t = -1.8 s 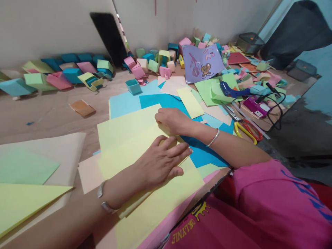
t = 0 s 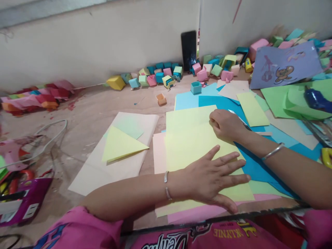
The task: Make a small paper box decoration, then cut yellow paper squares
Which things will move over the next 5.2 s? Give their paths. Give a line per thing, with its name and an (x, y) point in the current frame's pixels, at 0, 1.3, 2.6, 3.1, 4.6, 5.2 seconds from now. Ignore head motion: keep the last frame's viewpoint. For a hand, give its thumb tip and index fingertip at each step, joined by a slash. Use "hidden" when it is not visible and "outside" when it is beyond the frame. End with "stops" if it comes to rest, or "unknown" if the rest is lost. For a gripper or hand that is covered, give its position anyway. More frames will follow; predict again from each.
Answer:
yellow paper sheet: (195, 145) (200, 153) (194, 150) (200, 150) (222, 156) (184, 131)
left hand: (238, 214)/(249, 178) (177, 232)/(185, 197) (174, 204)/(181, 184) (180, 195)/(185, 184) (167, 150)/(168, 126) (163, 114)/(161, 117)
right hand: (214, 122)/(214, 124) (217, 123)/(215, 124) (248, 175)/(242, 174) (208, 128)/(202, 123) (198, 117)/(193, 119) (206, 90)/(205, 106)

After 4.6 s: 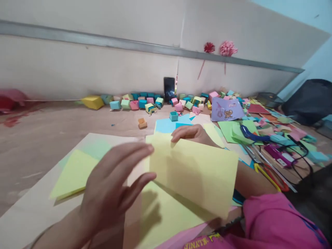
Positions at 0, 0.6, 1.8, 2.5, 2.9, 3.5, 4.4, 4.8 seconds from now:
yellow paper sheet: (195, 173) (164, 155) (154, 184) (162, 176) (161, 171) (152, 194) (140, 160) (156, 125)
left hand: (151, 171)/(155, 149) (146, 139)/(143, 141) (156, 151)/(153, 158) (154, 140)/(152, 144) (147, 137)/(148, 141) (157, 142)/(156, 146) (121, 119)/(121, 124) (116, 128)/(126, 129)
right hand: (177, 143)/(173, 144) (182, 121)/(182, 132) (171, 144)/(171, 146) (173, 141)/(175, 143) (172, 138)/(176, 140) (167, 155)/(168, 159) (177, 157)/(179, 159) (195, 119)/(193, 113)

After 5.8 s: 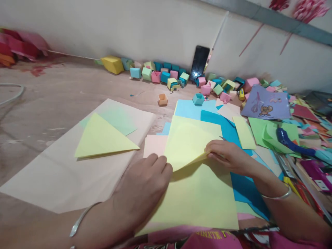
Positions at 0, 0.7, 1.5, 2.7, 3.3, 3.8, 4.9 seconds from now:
left hand: (157, 171)/(162, 178) (162, 161)/(164, 165) (156, 162)/(161, 165) (155, 165)/(161, 167) (157, 164)/(162, 168) (156, 170)/(165, 167) (173, 171)/(180, 163)
right hand: (207, 154)/(209, 159) (204, 142)/(210, 151) (201, 140)/(207, 149) (201, 138)/(212, 148) (200, 139)/(210, 148) (199, 139)/(210, 147) (201, 138)/(204, 142)

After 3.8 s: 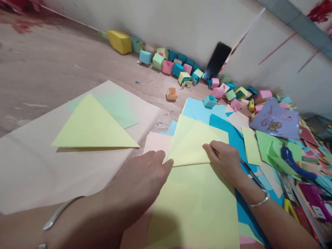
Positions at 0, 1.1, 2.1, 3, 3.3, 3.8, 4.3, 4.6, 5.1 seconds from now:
yellow paper sheet: (193, 147) (195, 145) (190, 148) (196, 143) (194, 141) (200, 143) (202, 143) (203, 141) (200, 142)
left hand: (154, 174)/(164, 171) (174, 179)/(182, 170) (194, 199)/(181, 162) (195, 180)/(191, 166) (185, 183)/(183, 166) (181, 185)/(189, 161) (184, 183)/(187, 163) (183, 183)/(187, 164) (187, 178)/(185, 172)
right hand: (206, 146)/(216, 156) (208, 144)/(210, 149) (209, 145)/(210, 150) (210, 144)/(207, 146) (205, 152)/(205, 157) (226, 174)/(212, 157) (238, 176)/(228, 158) (237, 174)/(228, 160) (225, 162)/(221, 169)

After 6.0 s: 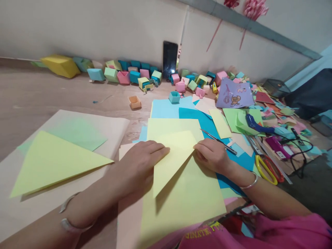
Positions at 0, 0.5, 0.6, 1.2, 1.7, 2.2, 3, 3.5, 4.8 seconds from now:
yellow paper sheet: (172, 156) (173, 159) (173, 159) (162, 141) (164, 138) (164, 139) (164, 139) stops
left hand: (155, 163)/(171, 155) (154, 164)/(165, 161) (154, 164)/(165, 161) (155, 152)/(150, 155) (156, 150)/(148, 128) (157, 151)/(155, 155) (147, 171)/(151, 176) (148, 165)/(150, 171) (181, 148)/(184, 139)
right hand: (199, 149)/(196, 154) (197, 149)/(194, 152) (197, 149)/(194, 152) (194, 145)/(194, 148) (194, 145)/(196, 148) (192, 147)/(190, 153) (197, 152)/(193, 151) (199, 153)/(189, 144) (224, 142)/(219, 136)

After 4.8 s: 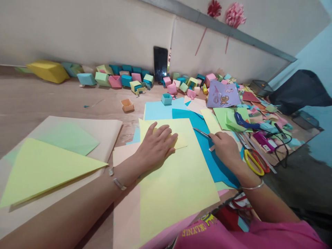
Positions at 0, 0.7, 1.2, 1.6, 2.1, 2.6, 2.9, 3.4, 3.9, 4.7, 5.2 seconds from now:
slim craft knife: (209, 136) (200, 145) (199, 147) (200, 148) (198, 152) (196, 151) (194, 151) (188, 153) (185, 153) (182, 155) (179, 157)
left hand: (175, 148)/(177, 139) (175, 147)/(180, 138) (174, 146)/(182, 141) (174, 146)/(182, 141) (174, 147)/(182, 142) (175, 147)/(182, 142) (175, 147)/(182, 142) (175, 147)/(182, 142) (171, 144)/(181, 139) (158, 152)/(169, 147) (159, 152)/(170, 147)
right hand: (215, 140)/(210, 135) (206, 145)/(199, 143) (202, 146)/(196, 147) (204, 149)/(195, 148) (202, 153)/(196, 153) (201, 155)/(193, 153) (198, 155)/(190, 153) (192, 155)/(188, 156) (187, 156)/(186, 158) (191, 157)/(182, 157) (187, 159)/(180, 158)

